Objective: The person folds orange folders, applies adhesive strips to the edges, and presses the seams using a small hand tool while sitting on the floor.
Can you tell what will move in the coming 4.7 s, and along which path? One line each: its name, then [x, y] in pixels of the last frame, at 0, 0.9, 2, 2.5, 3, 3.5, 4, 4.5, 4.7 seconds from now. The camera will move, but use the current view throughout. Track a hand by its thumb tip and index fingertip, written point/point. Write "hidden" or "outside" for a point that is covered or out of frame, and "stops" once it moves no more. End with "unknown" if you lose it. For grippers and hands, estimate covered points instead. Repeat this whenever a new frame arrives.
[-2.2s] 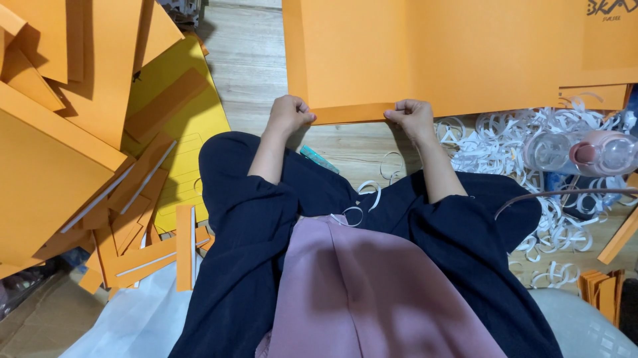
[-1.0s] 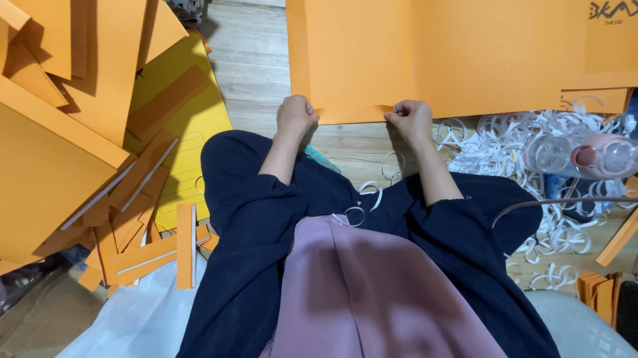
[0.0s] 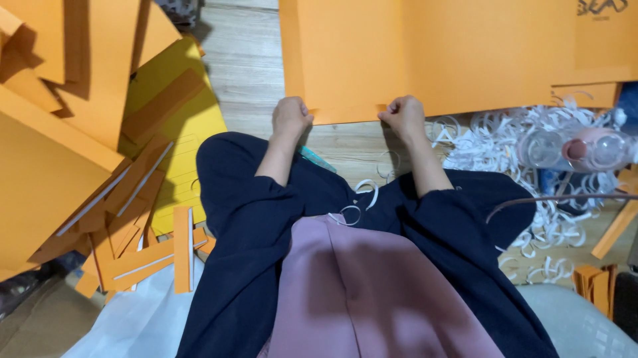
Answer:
orange adhesive strip: [347, 113] [392, 123] [389, 114] [379, 123] stops
teal lighter-shaped tool: [315, 158] [315, 158] [315, 158] [324, 160] [326, 153] [323, 147] [456, 120] [293, 66] [234, 56]
left hand: [311, 118]/[305, 115] [340, 130]/[343, 122] [322, 111]/[324, 104] [317, 122]/[316, 115] [320, 124]/[318, 115] [322, 126]/[320, 117] [320, 126]/[319, 117] [315, 121]/[320, 119] [320, 124]/[321, 119]
right hand: [379, 117]/[390, 116] [361, 128]/[356, 115] [378, 131]/[380, 117] [329, 173]/[329, 156] [329, 164]/[333, 151] [331, 157]/[332, 147] [446, 130]/[460, 129] [308, 63]/[313, 57] [333, 117]/[337, 118]

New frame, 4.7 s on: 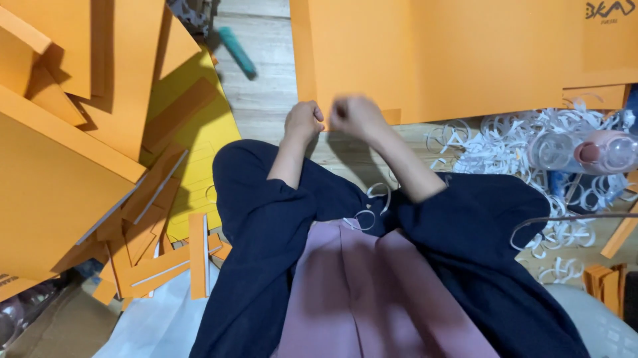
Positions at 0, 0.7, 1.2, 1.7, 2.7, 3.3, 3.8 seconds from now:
teal lighter-shaped tool: hidden hidden [340, 173] [349, 136] [344, 129] [328, 155] [408, 139]
left hand: [320, 125]/[321, 120] [321, 125]/[320, 118] [321, 126]/[321, 118] [320, 126]/[321, 120] [319, 111]/[318, 116] [318, 120]/[319, 118] [303, 108]/[290, 102]
right hand: [332, 118]/[336, 119] [344, 182]/[341, 165] [350, 179]/[342, 162] [346, 143]/[356, 138] [346, 139]/[351, 135] [326, 163]/[334, 157] [397, 148]/[407, 143]

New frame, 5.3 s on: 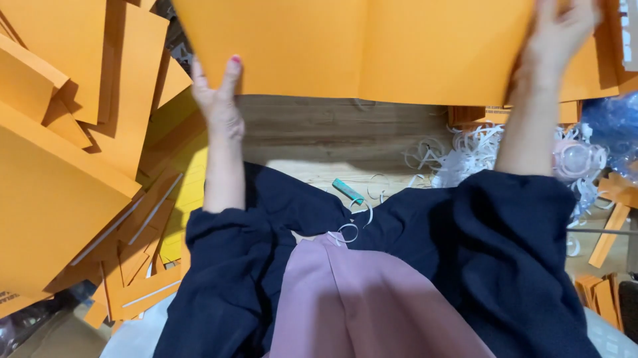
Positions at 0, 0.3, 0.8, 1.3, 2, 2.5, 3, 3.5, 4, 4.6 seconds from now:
orange folder: [364, 48] [297, 71] [376, 81] [326, 55] [351, 83] [306, 78] [305, 88] stops
orange adhesive strip: [150, 207] [150, 207] [150, 207] [150, 207] [150, 207] [150, 207] [137, 218] [192, 162] [329, 166] [360, 149]
white tape backing strip: hidden hidden hidden hidden hidden hidden hidden hidden [335, 167] [363, 154]
left hand: [239, 61]/[197, 49] [197, 85]/[158, 62] [291, 107]/[274, 93] [211, 51]/[196, 37] [275, 95]/[268, 75] [216, 91]/[199, 65] [175, 184]/[167, 175] [206, 173]/[197, 178] [339, 162]/[330, 129] [343, 165]/[337, 151]

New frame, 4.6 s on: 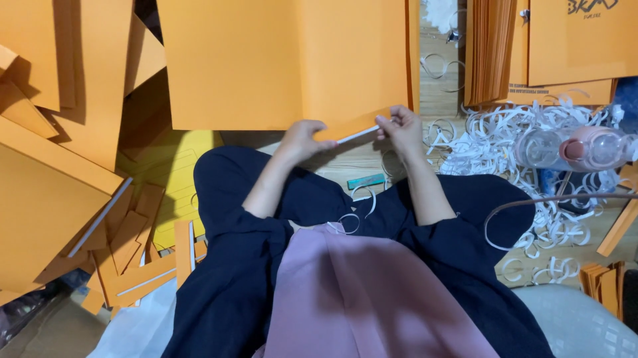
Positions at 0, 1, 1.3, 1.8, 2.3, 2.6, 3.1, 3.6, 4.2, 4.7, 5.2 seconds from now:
orange adhesive strip: [354, 129] [346, 107] [344, 108] [343, 109] [343, 108] [343, 89] [325, 72] [366, 98] [371, 101] [359, 118] [355, 120]
white tape backing strip: [358, 134] [360, 107] [360, 108] [359, 109] [358, 108] [411, 87] hidden hidden hidden hidden hidden
left hand: [336, 146]/[330, 130] [317, 128]/[318, 131] [318, 130]/[318, 132] [318, 129]/[319, 131] [319, 128]/[320, 130] [302, 115]/[303, 116] [322, 118]/[316, 120] [321, 97]/[306, 91] [333, 110]/[329, 108] [323, 128]/[318, 124] [319, 128]/[313, 125]
right hand: [377, 118]/[383, 116] [323, 130]/[326, 132] [325, 130]/[325, 132] [322, 132]/[324, 132] [323, 133]/[326, 133] [435, 103]/[437, 99] [393, 139]/[406, 115] [413, 105]/[412, 102] [406, 103]/[414, 97] [391, 121]/[397, 118] [390, 129]/[396, 123]

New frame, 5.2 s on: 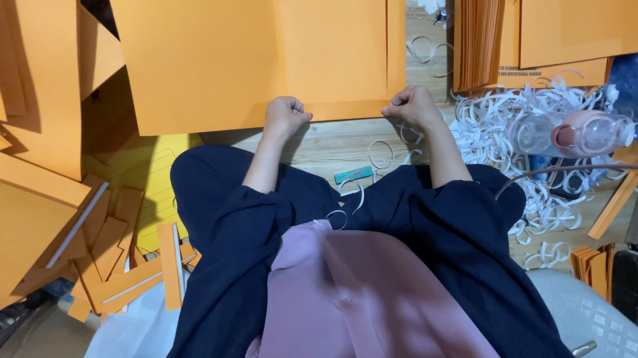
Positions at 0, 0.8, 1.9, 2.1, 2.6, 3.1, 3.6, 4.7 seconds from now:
teal lighter-shaped tool: [353, 175] [353, 175] [353, 175] [353, 175] [353, 175] [353, 175] [352, 172] [399, 109]
left hand: [310, 119]/[303, 116] [310, 119]/[304, 115] [309, 121]/[304, 118] [308, 120]/[301, 114] [342, 133]/[349, 116] [323, 130]/[327, 115] [312, 113]/[314, 109] [312, 111]/[312, 110]
right hand: [383, 118]/[390, 111] [381, 118]/[389, 113] [381, 113]/[389, 110] [381, 112]/[388, 110] [382, 111]/[392, 103] [375, 121]/[377, 114] [363, 171]/[356, 159] [392, 115]/[402, 111]

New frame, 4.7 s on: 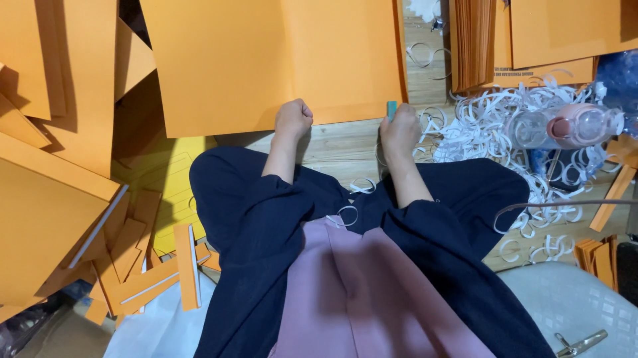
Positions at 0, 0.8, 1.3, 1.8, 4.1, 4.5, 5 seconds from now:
orange folder: [284, 62] [284, 62] [299, 37] [316, 47] outside stops
teal lighter-shaped tool: [392, 111] [319, 187] stops
orange folder: [568, 30] [568, 30] [568, 30] [568, 30] outside outside [558, 14]
left hand: [311, 119]/[310, 118] [294, 122]/[272, 118] [292, 97]/[265, 78] [285, 118]/[259, 104] outside [258, 139]/[252, 114] [258, 170]/[252, 148]
right hand: [387, 120]/[396, 117] [348, 121]/[348, 119] [376, 114]/[374, 93] [384, 113]/[374, 106] outside [519, 45]/[514, 51] [497, 76]/[494, 81]

